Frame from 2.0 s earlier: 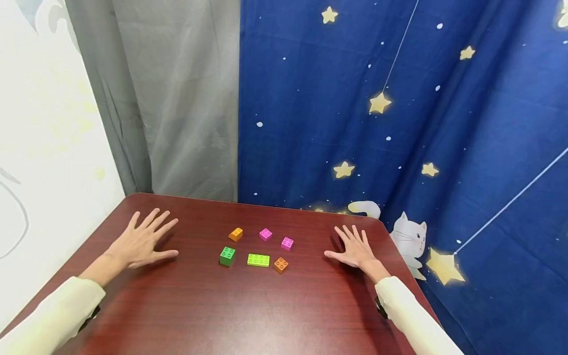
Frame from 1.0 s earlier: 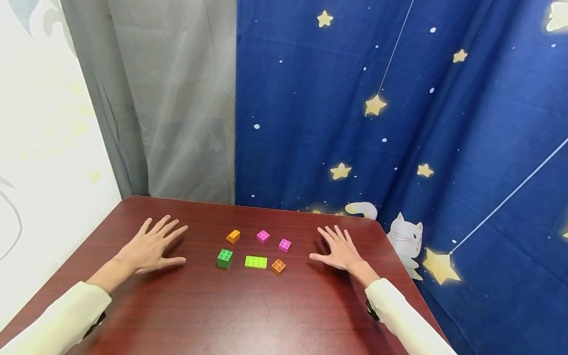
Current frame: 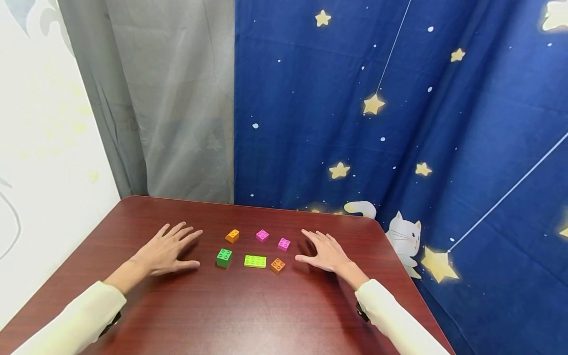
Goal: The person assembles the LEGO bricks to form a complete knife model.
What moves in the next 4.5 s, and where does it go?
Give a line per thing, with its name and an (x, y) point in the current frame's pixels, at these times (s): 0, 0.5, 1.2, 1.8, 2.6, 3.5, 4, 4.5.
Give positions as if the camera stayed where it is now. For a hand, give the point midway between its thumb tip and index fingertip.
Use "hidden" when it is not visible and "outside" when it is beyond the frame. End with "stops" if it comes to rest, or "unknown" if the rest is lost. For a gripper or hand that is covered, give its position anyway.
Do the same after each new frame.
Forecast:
left hand: (194, 249) (201, 250) (209, 253) (213, 255) (218, 257) (219, 258) (222, 259) (224, 262)
right hand: (295, 245) (284, 247) (273, 251) (269, 252) (257, 257) (247, 260) stops

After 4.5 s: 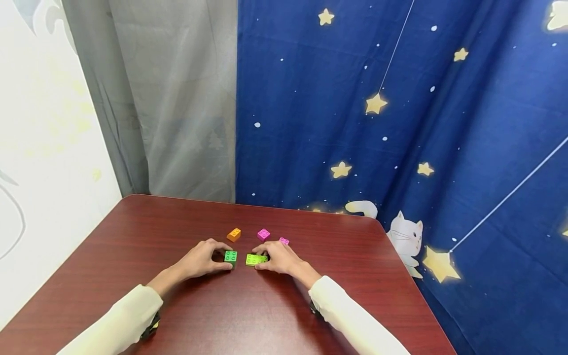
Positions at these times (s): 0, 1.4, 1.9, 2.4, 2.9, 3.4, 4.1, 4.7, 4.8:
lime green long brick: (257, 259) (258, 248) (254, 246) (246, 250) (238, 253) (235, 255) stops
right hand: (248, 261) (250, 250) (246, 249) (237, 252) (230, 255) (226, 257) stops

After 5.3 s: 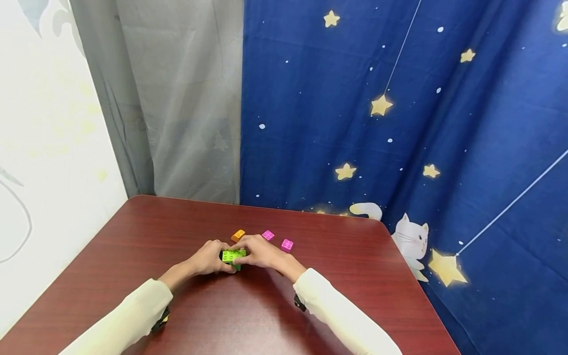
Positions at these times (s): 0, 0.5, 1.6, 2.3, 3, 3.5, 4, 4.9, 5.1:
right hand: (225, 258) (226, 258) (229, 256) (226, 258) (226, 258) (227, 258) (227, 258) (234, 259) (239, 257)

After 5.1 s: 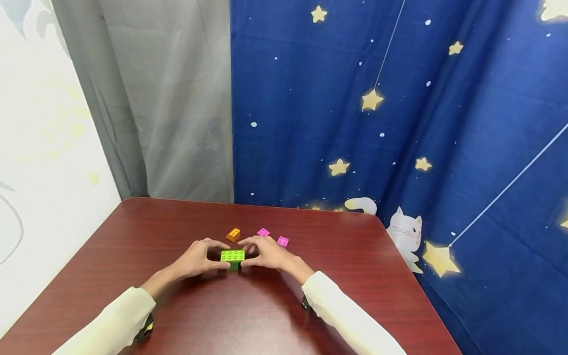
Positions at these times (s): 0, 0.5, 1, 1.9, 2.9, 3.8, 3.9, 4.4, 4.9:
dark orange square brick: hidden (278, 266) (278, 266) (279, 263) (276, 260) (268, 247) (266, 245) (258, 243) (248, 248)
right hand: (234, 255) (256, 252) (269, 256) (272, 265) (271, 262) (262, 249) (260, 247) (251, 245) (240, 250)

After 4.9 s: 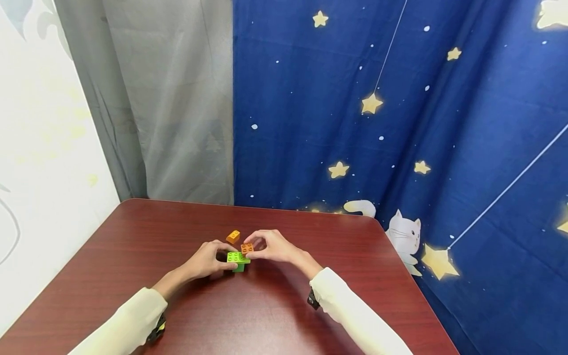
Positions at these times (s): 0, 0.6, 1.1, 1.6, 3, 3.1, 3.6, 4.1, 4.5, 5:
right hand: (240, 251) (232, 255) (232, 254) (232, 255) (232, 258) (232, 258) (233, 257) (235, 256) (240, 255) (256, 251)

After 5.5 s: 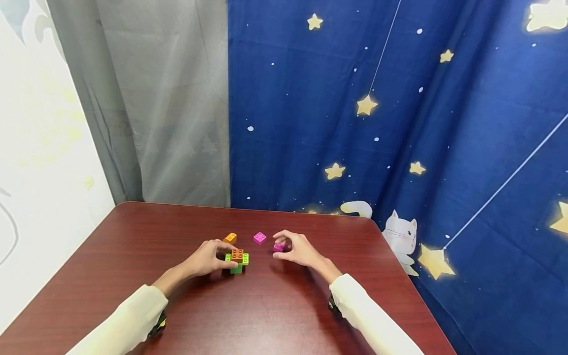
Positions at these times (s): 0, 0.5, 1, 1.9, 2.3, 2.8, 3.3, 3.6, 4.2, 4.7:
pink square brick: (280, 247) (280, 247) (279, 246) (279, 248) (280, 250) (276, 251) (269, 248) (263, 247) (251, 246) (242, 248)
right hand: (268, 248) (275, 245) (274, 244) (272, 249) (273, 250) (270, 251) (262, 249) (256, 248) (243, 248) (234, 250)

